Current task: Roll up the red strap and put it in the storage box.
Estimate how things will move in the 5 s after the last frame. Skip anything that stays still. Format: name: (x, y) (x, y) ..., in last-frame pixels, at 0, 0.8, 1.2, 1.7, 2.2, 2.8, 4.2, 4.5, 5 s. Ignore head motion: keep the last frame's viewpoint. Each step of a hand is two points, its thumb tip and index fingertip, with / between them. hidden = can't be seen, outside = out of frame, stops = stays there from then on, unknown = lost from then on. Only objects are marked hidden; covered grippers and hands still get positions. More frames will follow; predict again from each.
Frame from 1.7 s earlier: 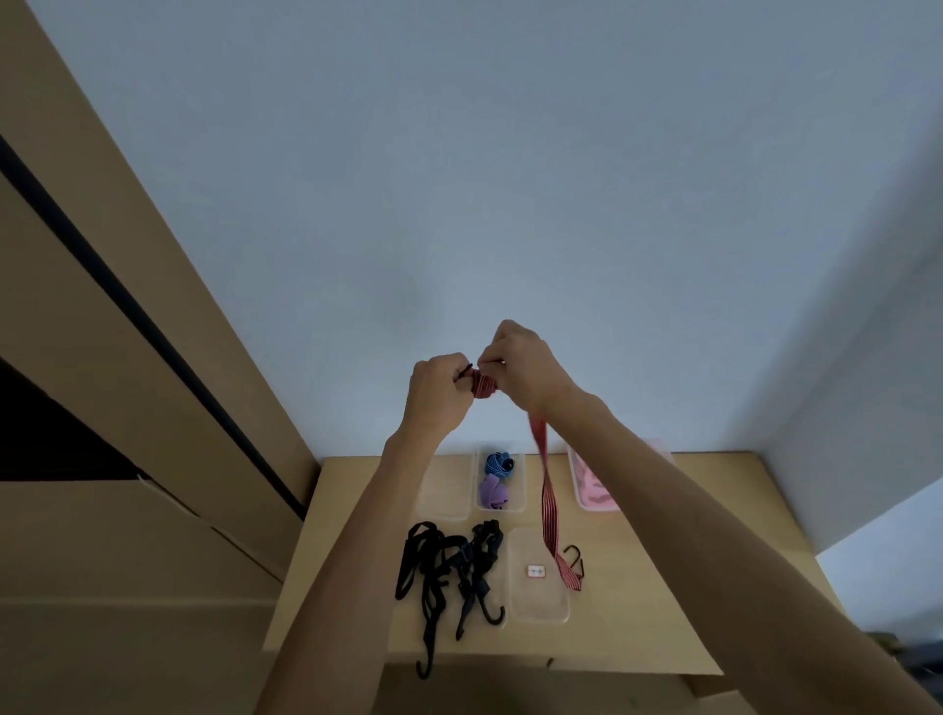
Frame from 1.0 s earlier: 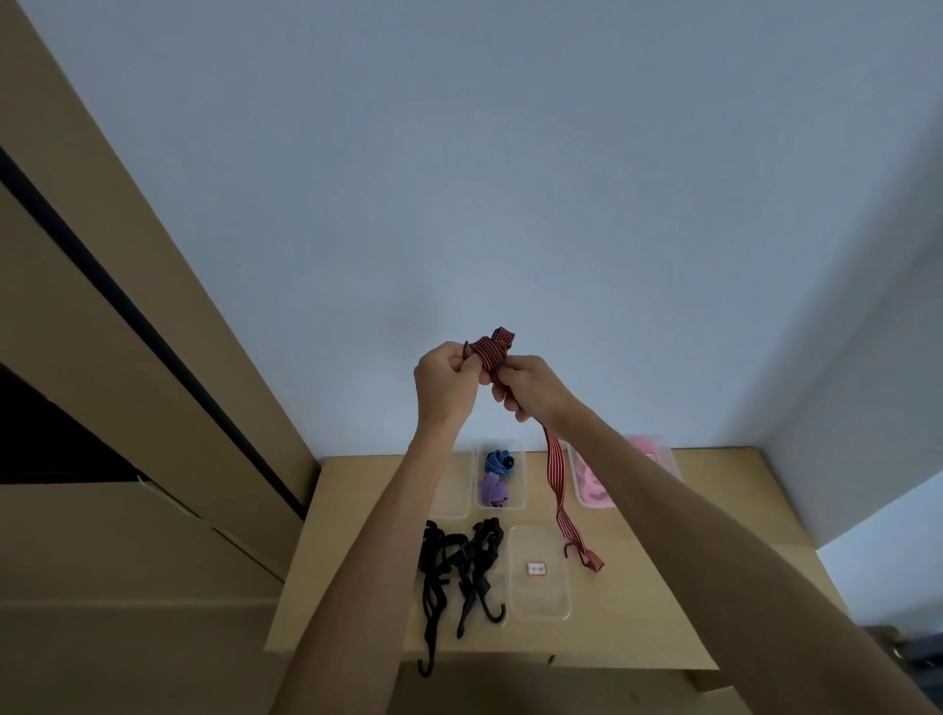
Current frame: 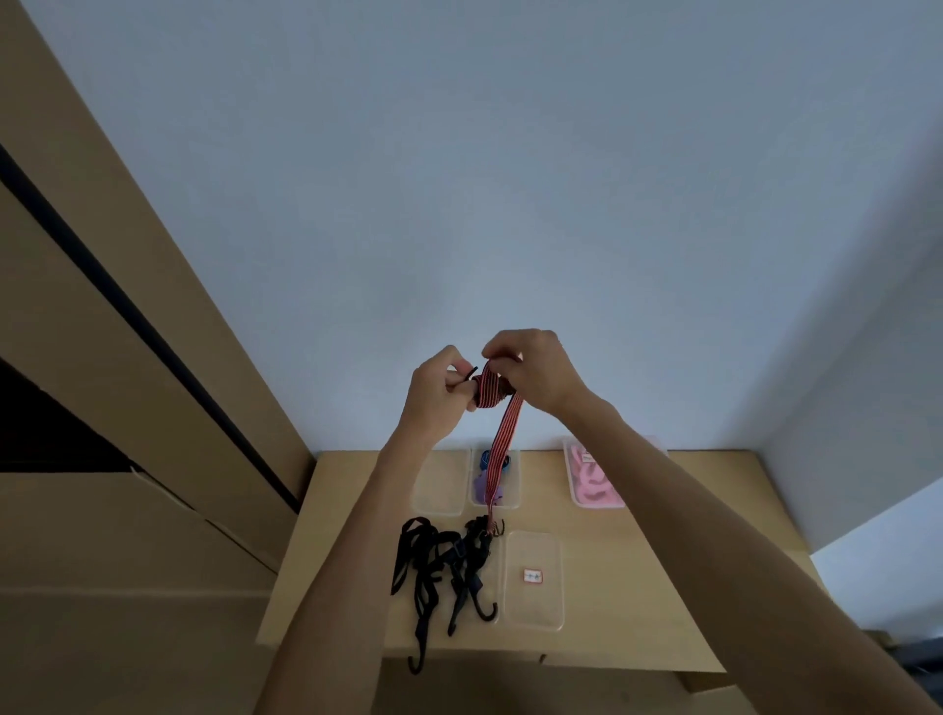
red striped strap with hooks: (492, 386) (493, 354) (472, 395) (478, 401) (491, 392) (470, 365) (472, 378) (459, 373) (469, 407)
left hand: (461, 388)/(463, 380) (471, 368)/(470, 359) (448, 399)/(450, 394) (450, 397)/(458, 398) (472, 393)/(475, 393) (451, 378)/(454, 377) (456, 388)/(459, 387) (436, 381)/(439, 383) (454, 414)/(452, 415)
right hand: (501, 361)/(489, 359) (499, 362)/(476, 376) (507, 411)/(491, 404) (493, 371)/(482, 380) (488, 381)/(484, 386) (482, 397)/(481, 406) (495, 381)/(491, 402) (455, 420)/(455, 437) (484, 383)/(489, 416)

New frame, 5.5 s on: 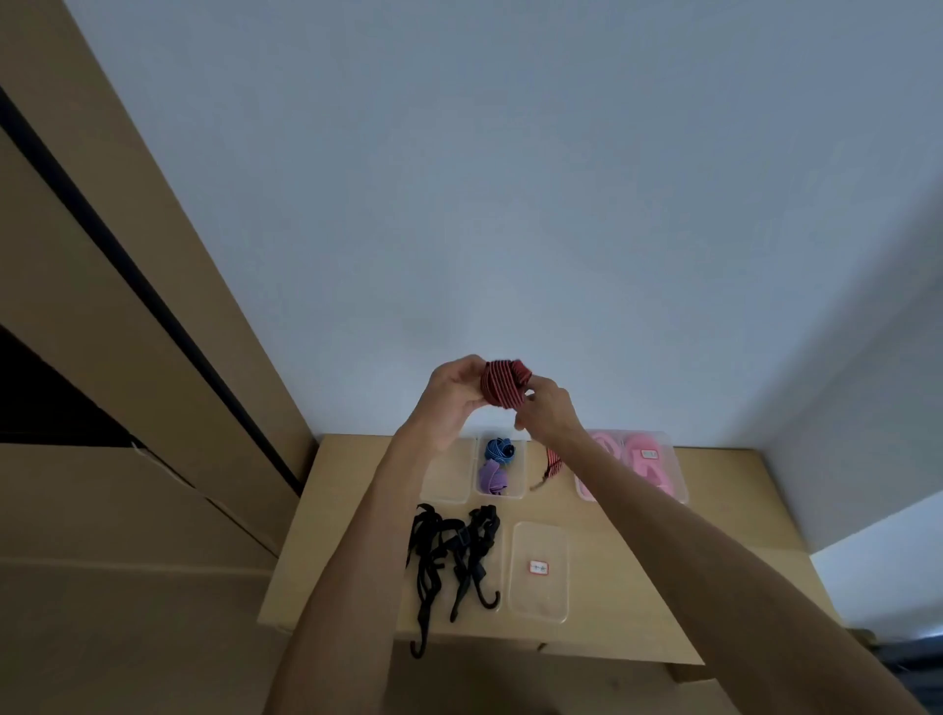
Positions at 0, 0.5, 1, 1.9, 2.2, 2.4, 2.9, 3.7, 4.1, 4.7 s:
red striped strap with hooks: (504, 383) (447, 380) (483, 396) (485, 346) (457, 358) (450, 364) (412, 392) (474, 378) (449, 347) (507, 390)
left hand: (496, 393)/(498, 385) (423, 387)/(429, 392) (456, 393)/(459, 399) (470, 365)/(470, 359) (448, 381)/(449, 374) (433, 380)/(437, 384) (392, 405)/(398, 407) (469, 380)/(469, 382) (437, 358)/(441, 361) (480, 387)/(486, 396)
right hand: (518, 391)/(514, 399) (483, 398)/(483, 397) (482, 365)/(481, 371) (509, 350)/(485, 377) (487, 383)/(478, 401) (473, 401)/(472, 414) (492, 352)/(479, 356) (525, 402)/(508, 375) (488, 372)/(488, 385) (507, 356)/(505, 357)

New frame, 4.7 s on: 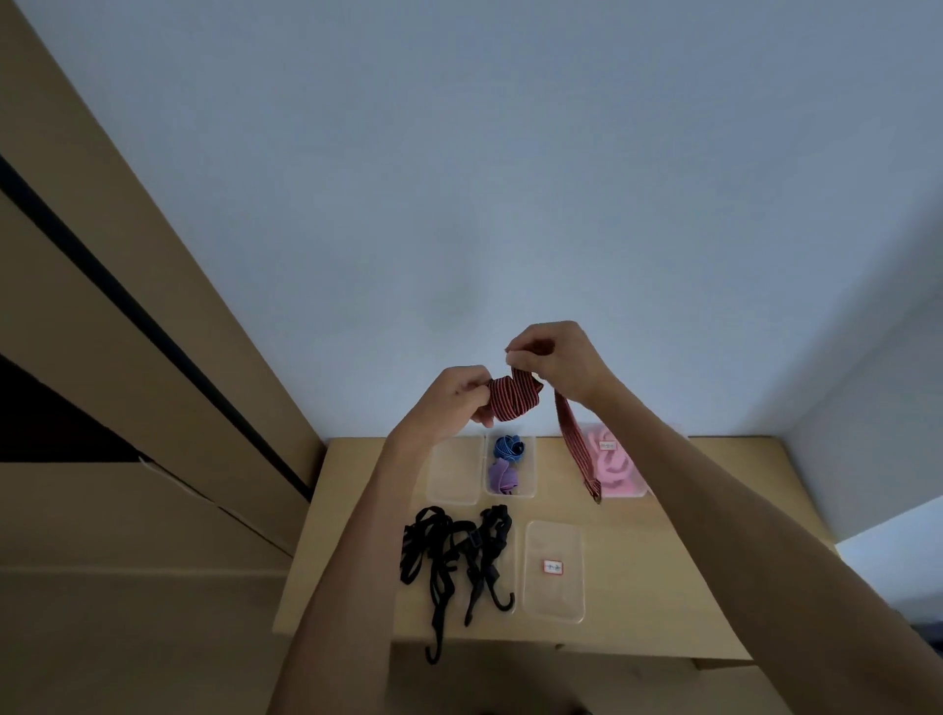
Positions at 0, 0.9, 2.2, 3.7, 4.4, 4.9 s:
red striped strap with hooks: (513, 395) (478, 372) (519, 398) (534, 423) (506, 378) (475, 394)
left hand: (484, 392)/(490, 402) (452, 379)/(455, 388) (506, 390)/(512, 398) (507, 413)/(517, 422) (477, 385)/(487, 388) (450, 398)/(451, 408)
right hand: (510, 359)/(509, 361) (504, 388)/(528, 404) (521, 356)/(514, 380) (559, 384)/(543, 388) (526, 377)/(499, 420) (495, 427)/(477, 403)

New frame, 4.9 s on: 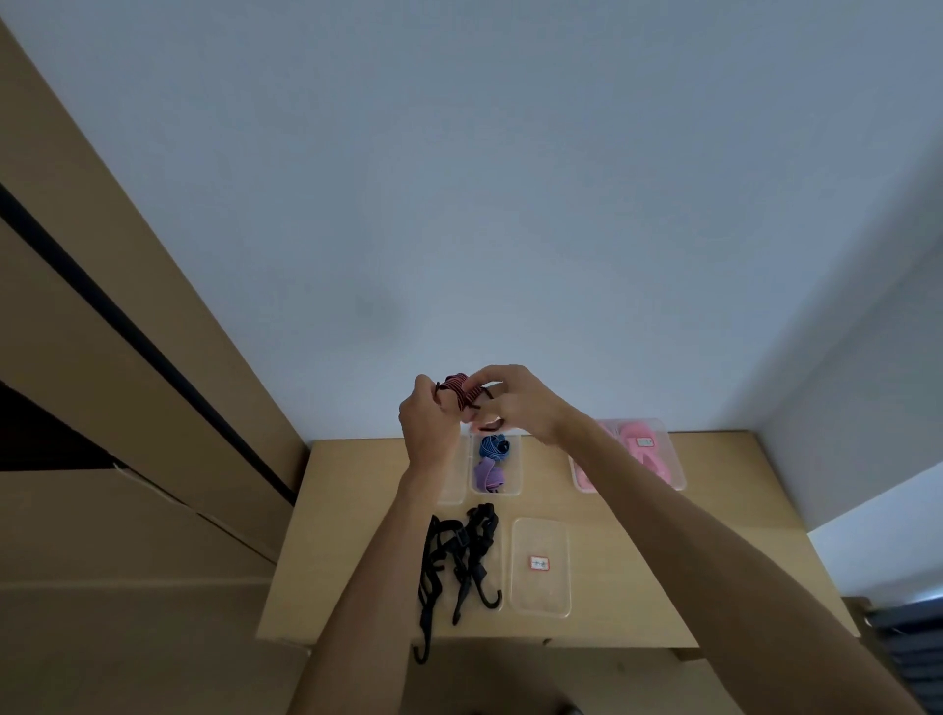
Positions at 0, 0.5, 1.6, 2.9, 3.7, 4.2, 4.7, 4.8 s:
red striped strap with hooks: (460, 391) (492, 398) (517, 400) (450, 368) (448, 360) (447, 345) (485, 404) (487, 405)
left hand: (435, 396)/(436, 405) (463, 398)/(461, 404) (511, 405)/(519, 407) (424, 386)/(432, 386) (437, 370)/(435, 375) (420, 359)/(425, 360) (449, 393)/(455, 400) (457, 395)/(462, 403)
right hand: (480, 423)/(462, 400) (487, 360)/(497, 385) (502, 363)/(501, 381) (496, 403)/(497, 415) (487, 418)/(501, 414) (472, 401)/(482, 407) (483, 384)/(468, 383) (482, 377)/(472, 373)

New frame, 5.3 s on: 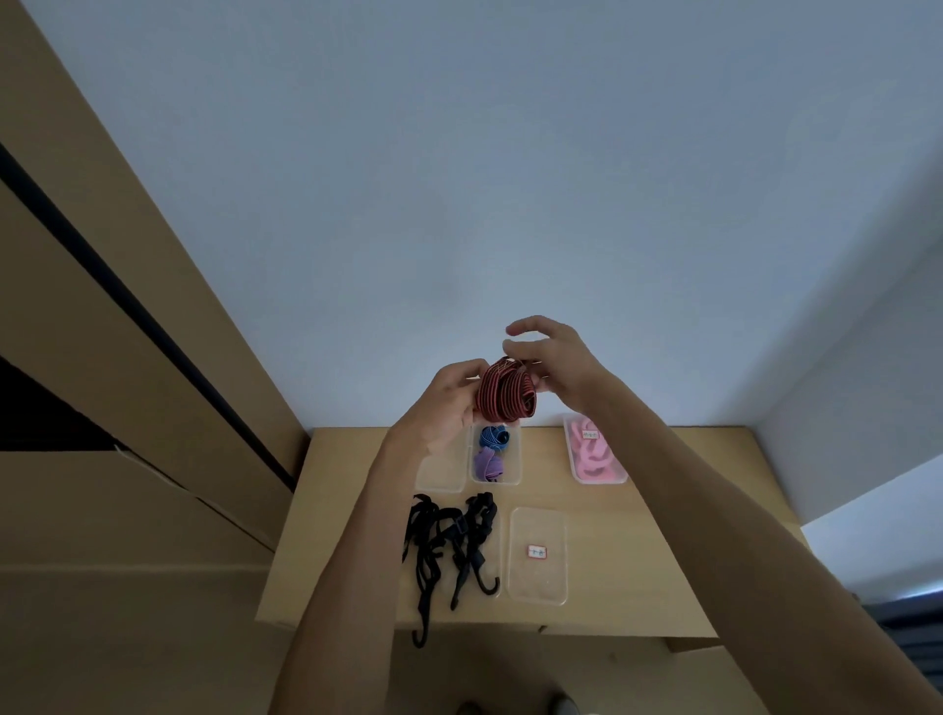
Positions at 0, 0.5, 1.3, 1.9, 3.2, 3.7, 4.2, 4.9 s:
red striped strap with hooks: (507, 391) (496, 367) (501, 371) (489, 358) (490, 361) (488, 358) (490, 364) (503, 383)
left hand: (499, 386)/(502, 395) (488, 369)/(503, 367) (499, 376)/(510, 363) (497, 376)/(496, 357) (490, 359)/(495, 350) (484, 351)/(496, 351) (488, 358)/(494, 353) (481, 382)/(494, 388)
right hand: (505, 349)/(506, 341) (516, 333)/(528, 375) (522, 336)/(525, 346) (493, 338)/(492, 357) (506, 340)/(503, 337) (516, 331)/(522, 343) (497, 350)/(497, 352) (507, 399)/(512, 372)

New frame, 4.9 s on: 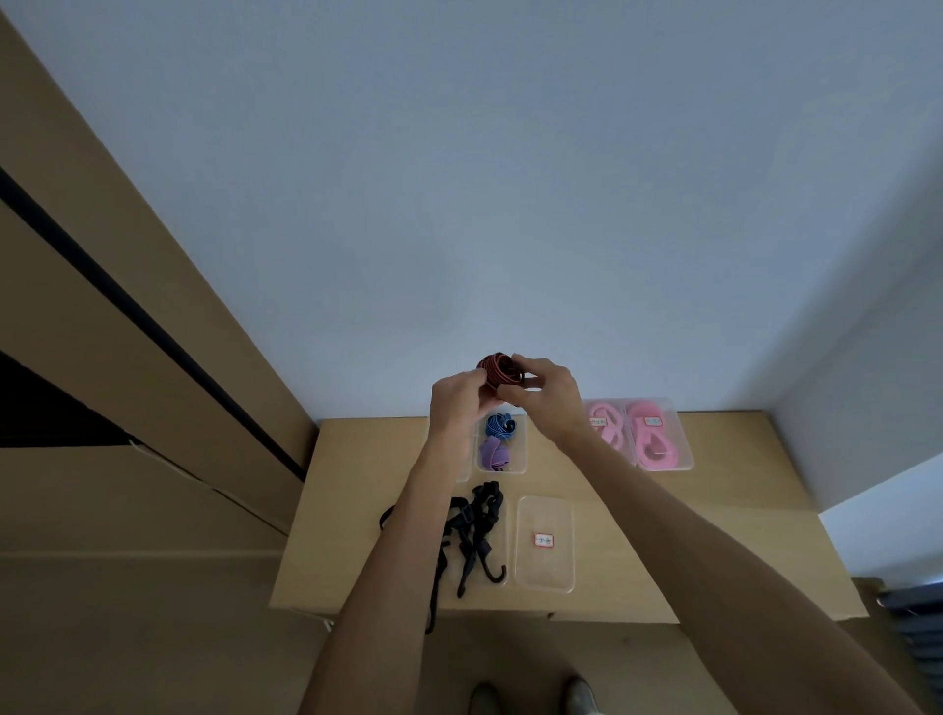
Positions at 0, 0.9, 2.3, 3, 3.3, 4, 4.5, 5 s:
red striped strap with hooks: (500, 373) (508, 424) (500, 424) (496, 424) (496, 424) (499, 428) (508, 432) (518, 437)
left hand: (477, 373)/(491, 379) (496, 437)/(495, 434) (494, 449)/(484, 442) (491, 451)/(483, 442) (491, 451)/(485, 434) (491, 450)/(485, 436) (496, 450)/(491, 440) (485, 453)/(492, 445)
right hand: (503, 390)/(509, 361) (520, 416)/(523, 410) (509, 430)/(512, 420) (499, 423)/(500, 434) (492, 431)/(501, 423) (506, 442)/(503, 429) (503, 437)/(500, 435) (534, 457)/(533, 453)

